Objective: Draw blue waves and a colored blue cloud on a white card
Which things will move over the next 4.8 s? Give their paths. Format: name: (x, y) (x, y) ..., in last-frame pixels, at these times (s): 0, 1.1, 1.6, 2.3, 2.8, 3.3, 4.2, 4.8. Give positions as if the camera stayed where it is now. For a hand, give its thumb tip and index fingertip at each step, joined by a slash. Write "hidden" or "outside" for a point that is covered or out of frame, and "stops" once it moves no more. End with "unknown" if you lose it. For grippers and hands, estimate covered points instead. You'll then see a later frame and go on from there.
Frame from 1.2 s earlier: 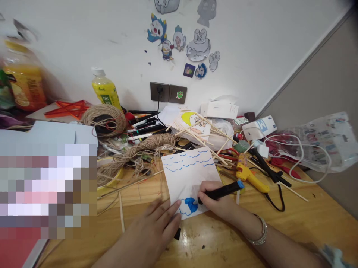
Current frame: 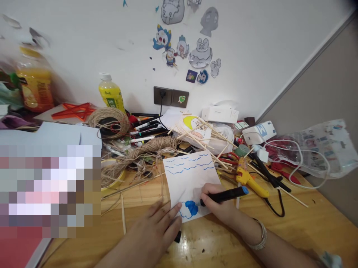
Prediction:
white card with blue waves and cloud: (191, 185) (218, 245) (192, 253) (198, 260) (177, 248) (168, 213) (162, 200) (195, 199)
black marker with blue end: (225, 196) (225, 194) (218, 196) (213, 204) (228, 197) (224, 195) (218, 189) (213, 190)
black marker cap: (178, 237) (184, 253) (159, 198) (137, 180) (122, 178) (176, 228) (175, 224) (155, 168)
left hand: (172, 232)/(181, 221) (181, 249)/(192, 235) (160, 206)/(167, 191) (156, 187)/(152, 179) (138, 183)/(133, 172) (175, 231)/(187, 217) (175, 229)/(186, 208) (162, 167)/(163, 165)
right hand: (201, 194)/(206, 206) (205, 183)/(199, 170) (202, 186)/(196, 176) (203, 185)/(196, 178) (212, 181)/(206, 167) (203, 186)/(197, 182) (202, 186)/(192, 180) (204, 176)/(199, 164)

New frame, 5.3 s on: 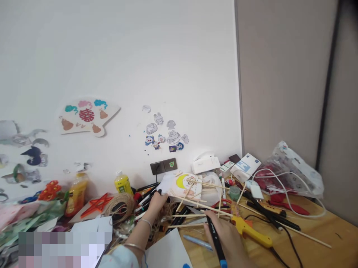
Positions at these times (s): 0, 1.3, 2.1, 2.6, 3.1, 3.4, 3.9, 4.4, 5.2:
black marker with blue end: (216, 240) (242, 232) hidden hidden hidden (232, 232) (228, 236) (220, 236) (220, 242)
black marker cap: (159, 192) (124, 183) (144, 232) (142, 239) (146, 247) (148, 247) (152, 248) (132, 241) (132, 242)
stick-framed yellow moon picture: (186, 185) (158, 165) (190, 205) (186, 228) (188, 235) (191, 237) (190, 237) (168, 223) (168, 220)
wooden stick lattice frame: (202, 199) (200, 206) hidden hidden hidden (228, 248) (225, 244) (208, 223) (208, 224)
left hand: (167, 188)/(165, 186) (137, 177)/(134, 183) (156, 227)/(153, 235) (152, 233)/(153, 234) (164, 245)/(149, 257) (165, 246)/(153, 257) (169, 250)/(159, 256) (153, 234)/(143, 240) (149, 234)/(141, 236)
right hand: (208, 223)/(202, 213) (225, 211)/(219, 203) unknown

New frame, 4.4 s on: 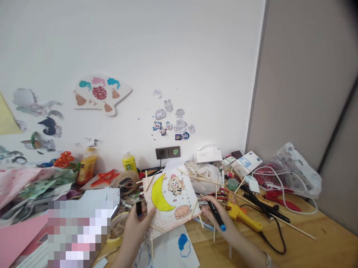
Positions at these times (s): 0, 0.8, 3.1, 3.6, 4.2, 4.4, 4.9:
white card with blue waves and cloud: (171, 249) (171, 249) (171, 249) (154, 245) (142, 245) (140, 241) (137, 238)
black marker with blue end: (216, 215) (216, 219) (208, 227) (213, 227) (211, 230) (211, 231) (211, 238)
black marker cap: (139, 208) (138, 209) hidden hidden outside outside outside
stick-framed yellow moon picture: (171, 199) (171, 197) (178, 154) stops
wooden stick lattice frame: (206, 205) (206, 204) (197, 194) stops
right hand: (204, 208)/(201, 202) (200, 210)/(204, 214) (194, 219)/(195, 213) (197, 214)/(197, 210) (195, 230)/(194, 230) (192, 238)/(198, 244) (193, 243)/(197, 251)

